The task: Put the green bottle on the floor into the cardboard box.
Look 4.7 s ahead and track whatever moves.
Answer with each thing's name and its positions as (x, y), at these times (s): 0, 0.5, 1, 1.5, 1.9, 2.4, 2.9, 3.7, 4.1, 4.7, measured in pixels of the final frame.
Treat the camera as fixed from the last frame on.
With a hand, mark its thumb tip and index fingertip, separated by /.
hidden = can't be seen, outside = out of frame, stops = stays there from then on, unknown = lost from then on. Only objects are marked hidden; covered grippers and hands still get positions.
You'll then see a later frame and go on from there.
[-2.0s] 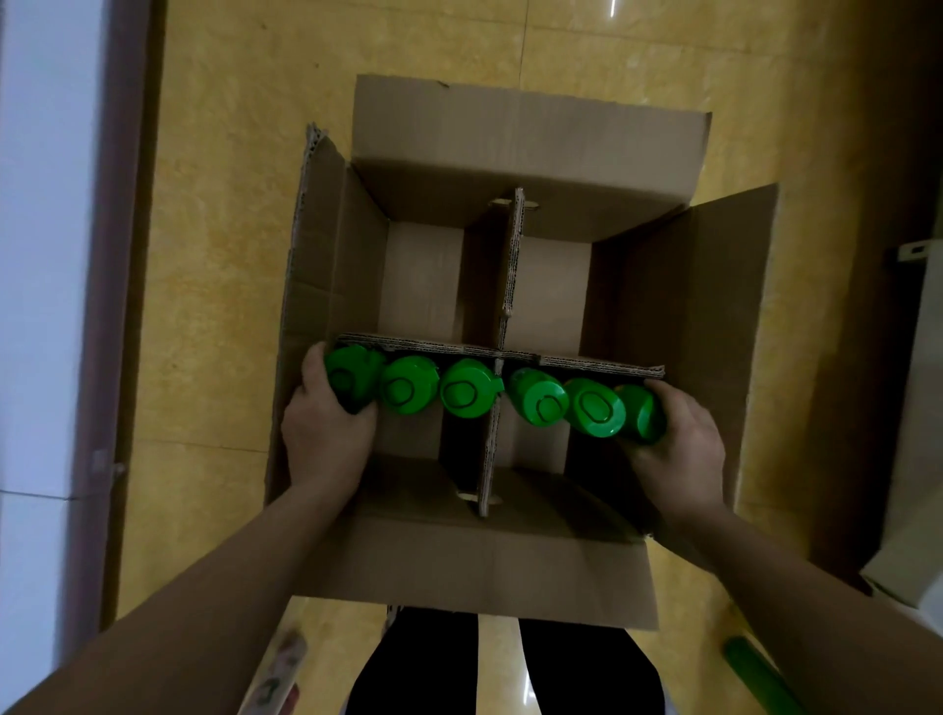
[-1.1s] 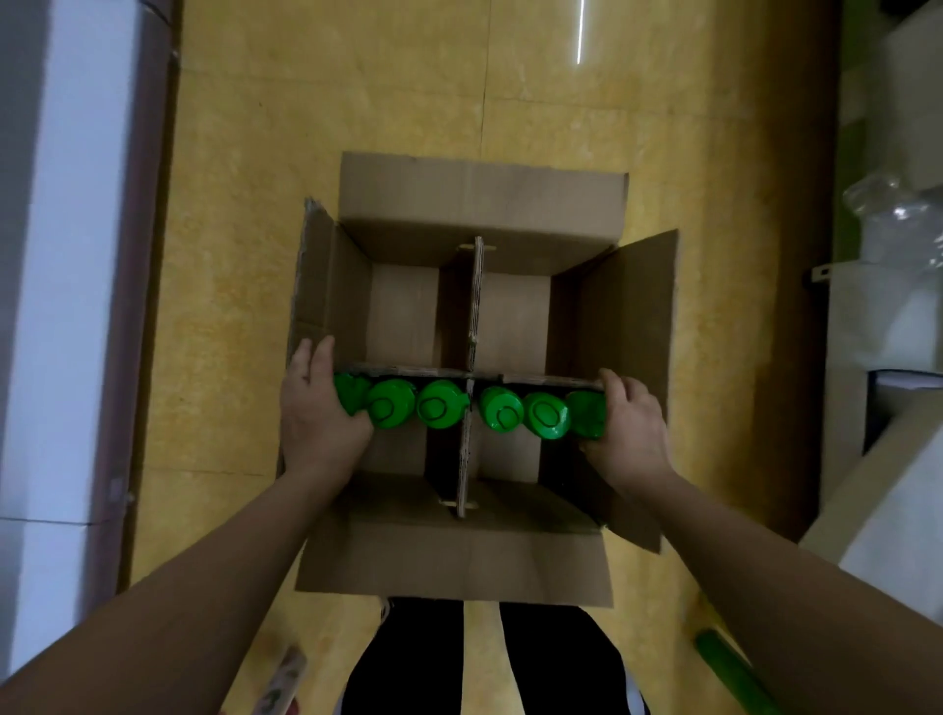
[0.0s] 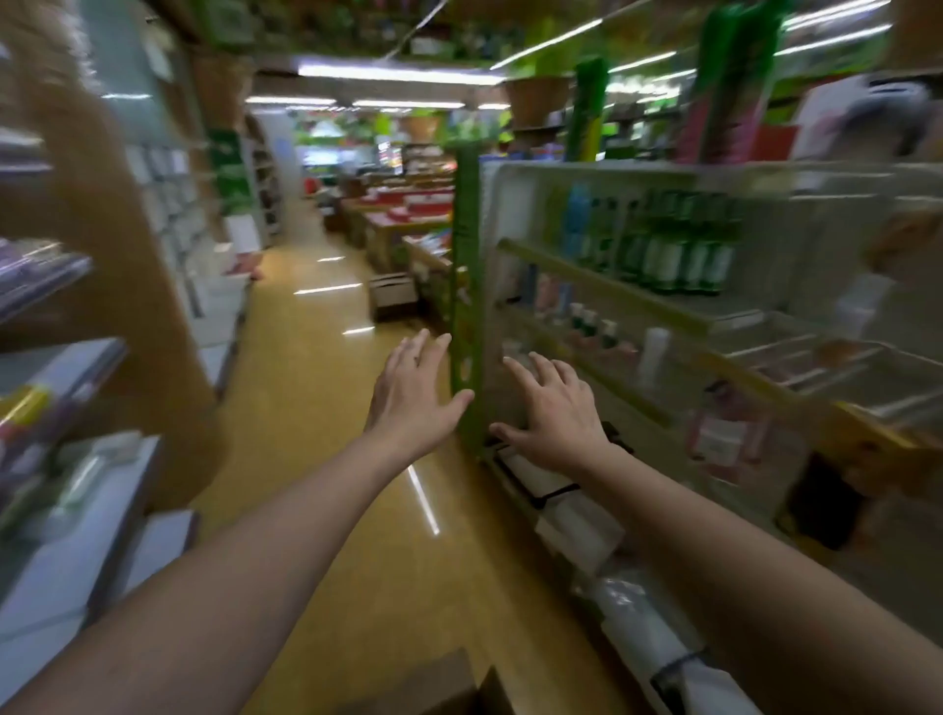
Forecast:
left hand: (469, 390)/(442, 333) outside unknown
right hand: (488, 421)/(506, 350) outside unknown

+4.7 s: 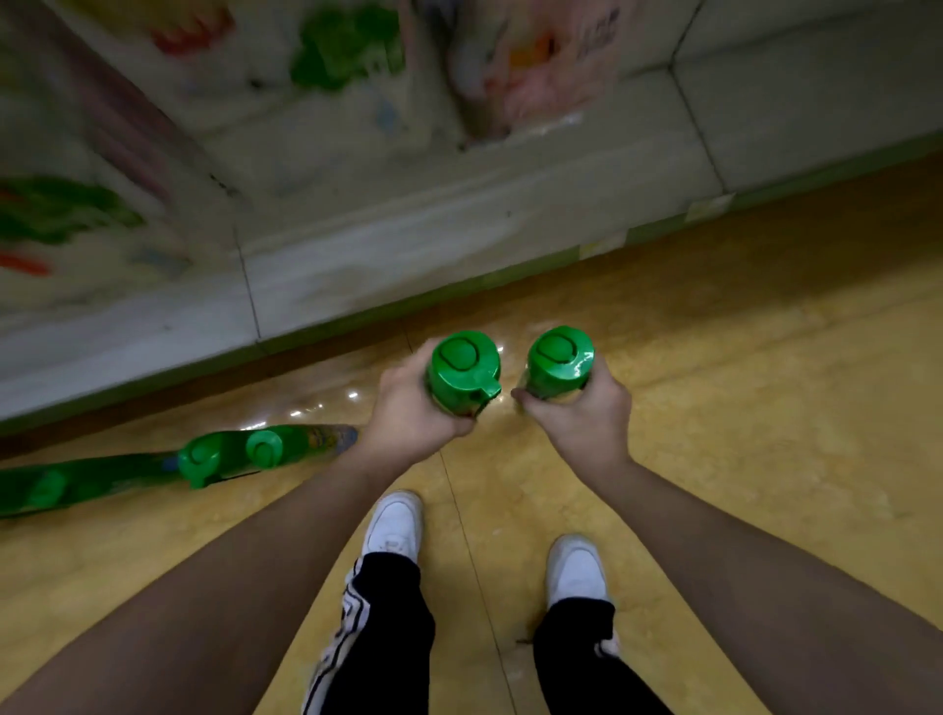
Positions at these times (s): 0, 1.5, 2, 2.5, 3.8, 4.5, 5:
green-capped yellow spray can: (464, 373) hidden hidden hidden outside outside outside
green spray can: (558, 363) hidden hidden hidden outside outside outside

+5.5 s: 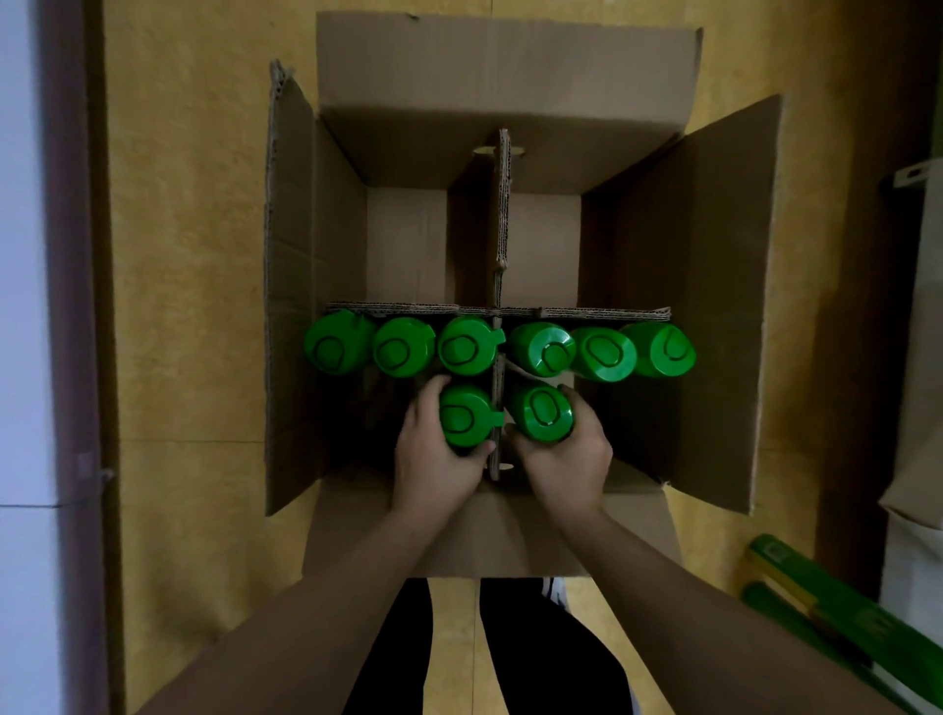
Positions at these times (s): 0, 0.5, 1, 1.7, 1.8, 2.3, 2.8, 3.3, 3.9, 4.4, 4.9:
left hand: (490, 442)/(447, 379) (499, 437)/(441, 388) (486, 435)/(444, 392) (506, 393)/(444, 305) (546, 349)/(460, 226) unknown
right hand: (513, 426)/(555, 389) (513, 427)/(553, 382) (512, 427)/(553, 375) (575, 421)/(645, 335) (657, 391)/(752, 273) unknown

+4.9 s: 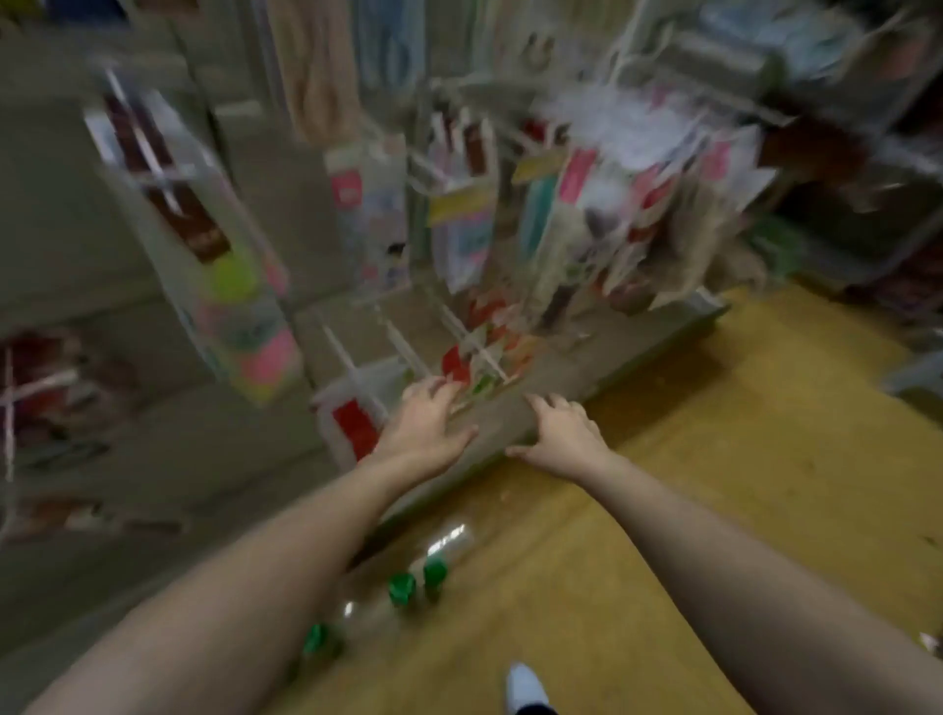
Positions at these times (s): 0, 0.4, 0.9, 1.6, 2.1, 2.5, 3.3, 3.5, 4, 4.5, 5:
green-capped yellow spray can: (402, 593) (402, 593) (402, 593) (403, 595) (247, 605) hidden hidden hidden hidden hidden hidden
green spray can: (435, 575) (435, 575) (435, 575) (439, 569) (319, 562) hidden hidden hidden hidden hidden hidden
left hand: (477, 424)/(458, 381) (417, 571)/(383, 551) (395, 629)/(378, 586) (427, 608)/(398, 579) (283, 587)/(206, 561) unknown
right hand: (503, 445)/(529, 391) (459, 564)/(462, 517) (441, 604)/(440, 560) (433, 594)/(433, 561) (298, 612)/(292, 536) unknown

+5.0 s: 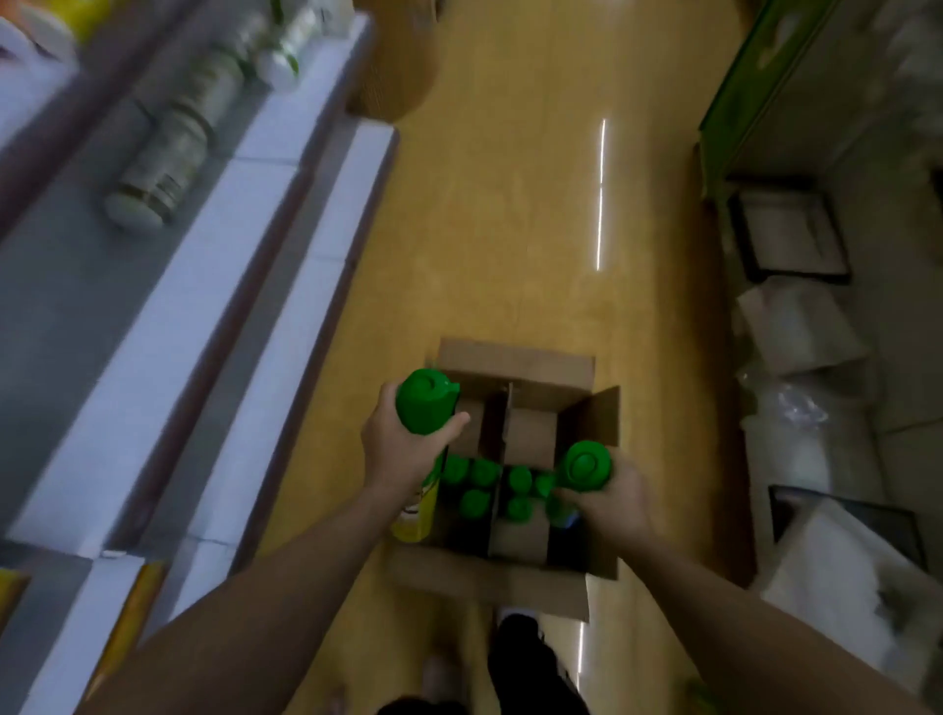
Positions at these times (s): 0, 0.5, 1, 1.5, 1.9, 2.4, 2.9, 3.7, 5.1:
green-capped yellow spray can: (423, 435) (439, 457) (440, 487) (441, 495) (442, 497) (449, 504) (447, 504) (459, 490) hidden
green spray can: (581, 475) (556, 516) (550, 518) (550, 519) (549, 521) (548, 520) (547, 519) (554, 506) hidden
left hand: (468, 413)/(423, 388) (467, 463)/(432, 440) (466, 496)/(436, 470) (460, 511)/(439, 479) (459, 512)/(433, 482) (461, 520)/(440, 486) (465, 521)/(437, 486) (499, 363)/(477, 328) unknown
right hand: (554, 499)/(581, 457) (542, 533)/(563, 505) (531, 527)/(554, 507) (531, 528)/(555, 509) (530, 528)/(553, 509) (527, 527)/(552, 506) (527, 527)/(553, 505) (569, 380)/(608, 355) unknown

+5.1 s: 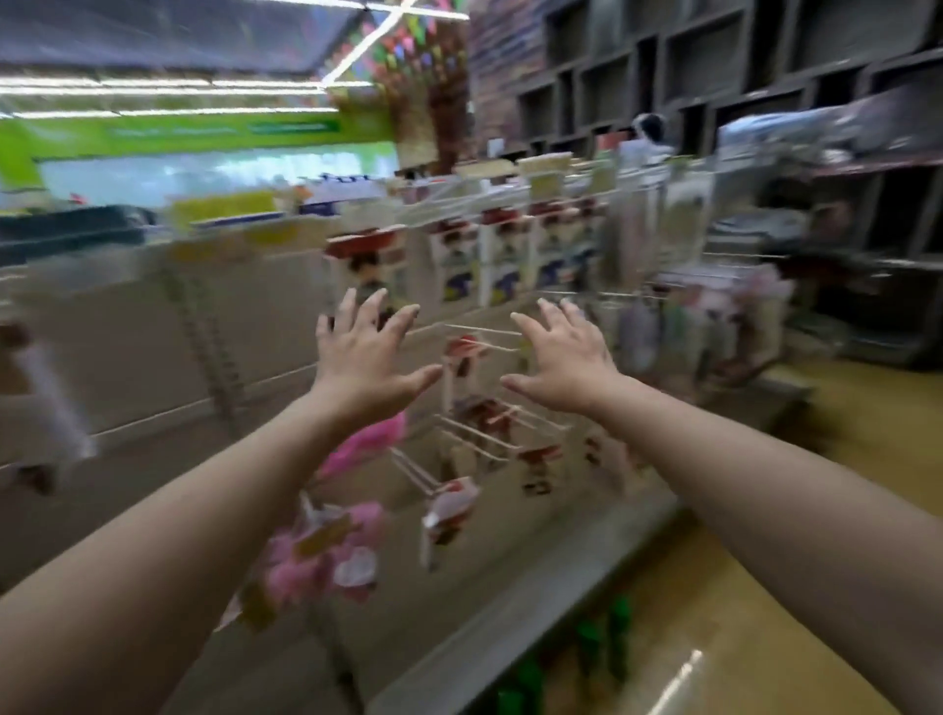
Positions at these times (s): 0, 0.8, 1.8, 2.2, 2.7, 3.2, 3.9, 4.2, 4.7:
green-capped yellow spray can: (589, 652) (589, 652) (589, 652) (589, 652) (591, 649) (590, 597) (501, 424) (443, 390) hidden
green spray can: (619, 635) (619, 635) (619, 635) (619, 635) (619, 635) (623, 590) (565, 389) (501, 325) outside
left hand: (440, 366)/(412, 304) (748, 355)/(731, 314) (654, 553)/(609, 544) (608, 660)/(575, 639) (609, 664)/(581, 633) (614, 604)/(578, 591) (509, 403)/(464, 402) (454, 272)/(309, 285) unknown
right hand: (499, 376)/(516, 310) (751, 367)/(776, 318) (677, 538)/(653, 510) (639, 629)/(630, 591) (620, 647)/(615, 618) (625, 598)/(617, 575) (585, 359)/(544, 367) (501, 264)/(458, 263) outside

